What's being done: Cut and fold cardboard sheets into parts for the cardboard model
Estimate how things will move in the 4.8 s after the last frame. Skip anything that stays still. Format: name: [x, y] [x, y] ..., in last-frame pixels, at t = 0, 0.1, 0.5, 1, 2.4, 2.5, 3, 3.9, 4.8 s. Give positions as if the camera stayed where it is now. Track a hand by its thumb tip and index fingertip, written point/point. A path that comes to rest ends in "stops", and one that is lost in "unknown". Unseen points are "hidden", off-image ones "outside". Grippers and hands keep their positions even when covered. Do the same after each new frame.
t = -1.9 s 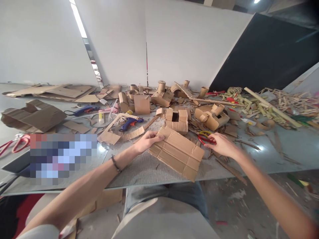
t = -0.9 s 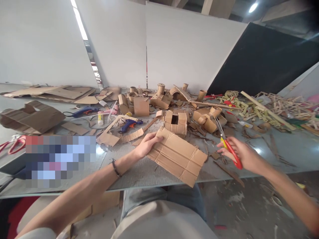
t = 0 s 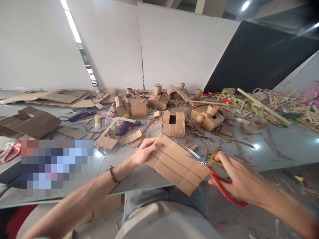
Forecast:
creased cardboard sheet: [177, 164] [177, 165] [178, 167] [179, 172] [179, 176] [179, 175] [181, 180] [183, 185] [184, 188]
scissors with red and yellow handles: [213, 170] [213, 171] [215, 174] [215, 177] [213, 180] [212, 178] [208, 177] [205, 176] [199, 175]
left hand: [164, 146]/[164, 148] [164, 146]/[164, 149] [163, 147]/[162, 149] [163, 148]/[163, 150] [164, 150]/[165, 153] [164, 150]/[165, 152] [166, 154]/[168, 156] [167, 156]/[168, 158] [167, 157]/[166, 161]

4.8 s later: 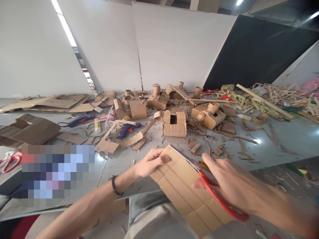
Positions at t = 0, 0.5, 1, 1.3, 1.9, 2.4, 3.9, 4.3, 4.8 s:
creased cardboard sheet: [189, 190] [191, 193] [188, 182] [188, 185] [186, 184] [187, 181] [190, 192] stops
scissors with red and yellow handles: [204, 176] [201, 174] [206, 169] [205, 173] [203, 172] [208, 172] [204, 177] [203, 176] [211, 175]
left hand: [170, 159]/[169, 162] [173, 162]/[172, 166] [168, 154]/[170, 156] [170, 156]/[170, 160] [169, 156]/[168, 160] [170, 154]/[170, 158] [173, 162]/[167, 169] stops
right hand: [197, 176]/[205, 171] [191, 174]/[203, 172] [200, 174]/[208, 168] [198, 176]/[205, 167] [194, 173]/[203, 171] [201, 173]/[209, 169] [196, 185]/[204, 172] [195, 178]/[205, 173] [204, 177]/[209, 179]

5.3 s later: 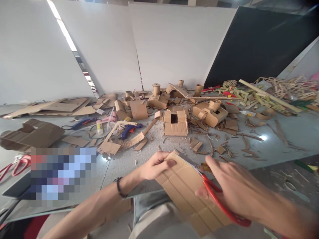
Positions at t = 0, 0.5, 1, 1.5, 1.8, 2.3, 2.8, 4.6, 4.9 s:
creased cardboard sheet: [191, 193] [191, 185] [191, 190] [191, 192] [190, 194] [191, 195] [191, 195] [186, 165] [187, 166]
scissors with red and yellow handles: [207, 179] [213, 175] [210, 180] [208, 181] [209, 182] [208, 184] [208, 185] hidden [240, 174]
left hand: [176, 162]/[170, 169] [173, 156]/[171, 164] [174, 159]/[171, 167] [174, 159]/[170, 167] [174, 160]/[169, 167] [174, 162]/[169, 169] [175, 162]/[168, 168] [166, 142]/[166, 147] [169, 146]/[165, 151]
right hand: [199, 184]/[207, 175] [208, 176]/[213, 172] [203, 180]/[209, 172] [204, 184]/[208, 174] [203, 183]/[208, 178] [204, 186]/[203, 169] [210, 186]/[204, 182] unknown

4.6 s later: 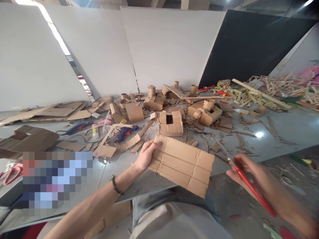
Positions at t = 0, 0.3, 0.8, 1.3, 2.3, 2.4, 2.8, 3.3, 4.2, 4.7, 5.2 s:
creased cardboard sheet: [181, 165] [182, 166] [182, 168] [182, 171] [183, 181] [183, 182] [185, 187] [184, 179] [184, 188] [185, 189] [185, 191]
scissors with red and yellow handles: hidden [233, 171] [220, 173] [221, 176] [211, 178] [211, 179] [209, 182] [214, 177] [212, 183] [211, 187] [210, 187]
left hand: [161, 143]/[161, 148] [164, 146]/[161, 151] [162, 149]/[160, 155] [162, 149]/[158, 156] [165, 154]/[164, 161] [165, 154]/[165, 161] [170, 159]/[165, 168] [165, 153]/[165, 160] [167, 157]/[164, 165] [168, 159]/[166, 167] [167, 159]/[163, 167]

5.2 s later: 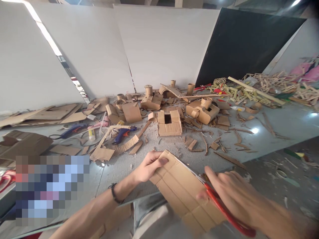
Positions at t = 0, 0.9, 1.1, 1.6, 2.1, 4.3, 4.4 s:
creased cardboard sheet: [186, 191] [186, 192] [186, 192] [189, 196] [191, 196] [156, 151] [153, 147]
scissors with red and yellow handles: [211, 186] [209, 186] [209, 188] [208, 189] [205, 178] [204, 146] [204, 146]
left hand: [167, 160]/[163, 168] [169, 161]/[164, 170] [169, 162]/[163, 170] [171, 164]/[164, 172] [173, 165]/[164, 172] [166, 154]/[167, 142] [164, 152]/[164, 139]

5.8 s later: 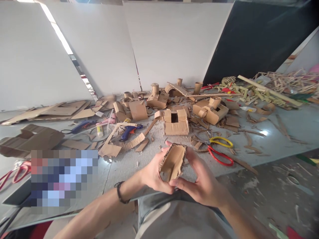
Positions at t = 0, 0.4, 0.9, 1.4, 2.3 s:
creased cardboard sheet: [172, 163] [168, 154] [190, 145] [185, 175] [183, 182]
left hand: [174, 187]/[173, 172] [175, 178]/[173, 168] [165, 150]/[175, 149] unknown
right hand: [170, 183]/[170, 148] [168, 167]/[167, 144] unknown

